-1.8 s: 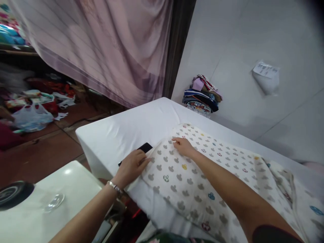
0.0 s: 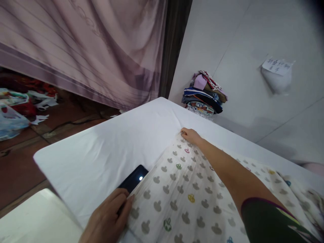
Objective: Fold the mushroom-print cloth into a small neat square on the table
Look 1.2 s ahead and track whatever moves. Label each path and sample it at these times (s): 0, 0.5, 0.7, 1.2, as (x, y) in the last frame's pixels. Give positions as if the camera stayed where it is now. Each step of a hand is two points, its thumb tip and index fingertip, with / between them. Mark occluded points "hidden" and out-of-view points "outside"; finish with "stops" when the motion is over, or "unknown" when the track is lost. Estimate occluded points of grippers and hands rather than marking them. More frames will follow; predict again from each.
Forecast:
left hand: (134, 199)/(131, 209) (133, 198)/(127, 206) (134, 199)/(133, 195) (136, 162)/(136, 164)
right hand: (183, 135)/(181, 133) (182, 133)/(180, 132) (181, 134)/(179, 133) (190, 116)/(189, 116)

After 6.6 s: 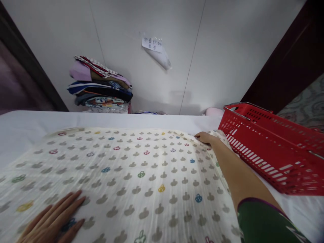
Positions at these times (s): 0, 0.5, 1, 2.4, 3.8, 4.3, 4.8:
white mushroom-print cloth: (137, 175) (137, 174) (136, 178) (139, 175) (122, 183) (140, 165) (135, 182)
right hand: (200, 139)/(195, 138) (206, 133)/(204, 130) (185, 138)/(186, 133) (161, 170)/(160, 157) (156, 212)/(157, 186) (284, 206)/(288, 200) (282, 198)/(282, 188)

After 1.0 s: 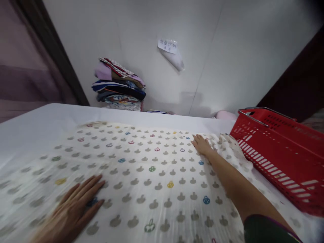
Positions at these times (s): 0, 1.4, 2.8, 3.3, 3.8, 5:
white mushroom-print cloth: (147, 172) (149, 169) (136, 174) (151, 161) (147, 175) (151, 171)
left hand: (99, 202)/(106, 181) (105, 128)/(101, 124) (103, 185)/(114, 169) unknown
right hand: (195, 140)/(196, 134) (170, 168)/(170, 155) (166, 204)/(167, 182) (304, 224)/(310, 218) (303, 215)/(303, 205) (178, 131)/(177, 131)

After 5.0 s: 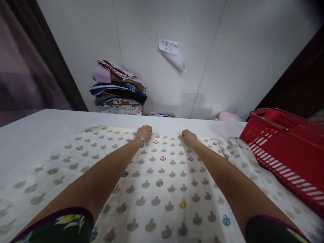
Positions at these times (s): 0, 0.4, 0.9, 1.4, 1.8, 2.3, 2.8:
left hand: (150, 133)/(151, 132) (150, 131)/(151, 130) (157, 140)/(153, 133) (139, 135)/(136, 132) (130, 134)/(130, 131) (141, 138)/(139, 133) (141, 170)/(142, 156)
right hand: (184, 135)/(183, 136) (185, 135)/(183, 133) (176, 142)/(177, 137) (181, 146)/(182, 140) unknown

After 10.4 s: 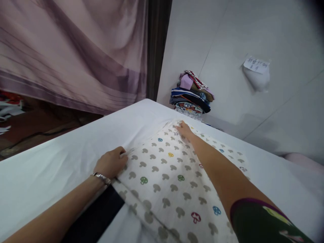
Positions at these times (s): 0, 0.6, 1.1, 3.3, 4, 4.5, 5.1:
white mushroom-print cloth: (185, 174) (185, 174) (183, 172) (224, 202) (263, 139) (306, 189) (266, 211)
left hand: (125, 156)/(125, 155) (123, 156)/(122, 155) (123, 156)/(122, 156) (143, 141)/(145, 150) (227, 62)/(217, 74) (223, 153)/(213, 151) (193, 202)/(183, 197)

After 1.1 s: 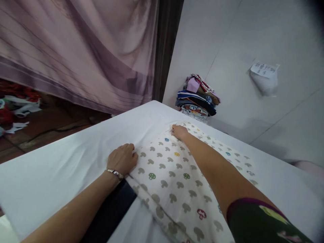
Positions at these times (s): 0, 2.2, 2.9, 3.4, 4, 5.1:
white mushroom-print cloth: (190, 172) (234, 199) (273, 142) (318, 192) (275, 214) (281, 222)
left hand: (134, 152)/(133, 152) (157, 138)/(158, 147) (239, 68)/(227, 78) (232, 153)/(222, 151) (202, 200)/(191, 194) outside
right hand: (174, 132)/(173, 130) outside outside outside outside outside

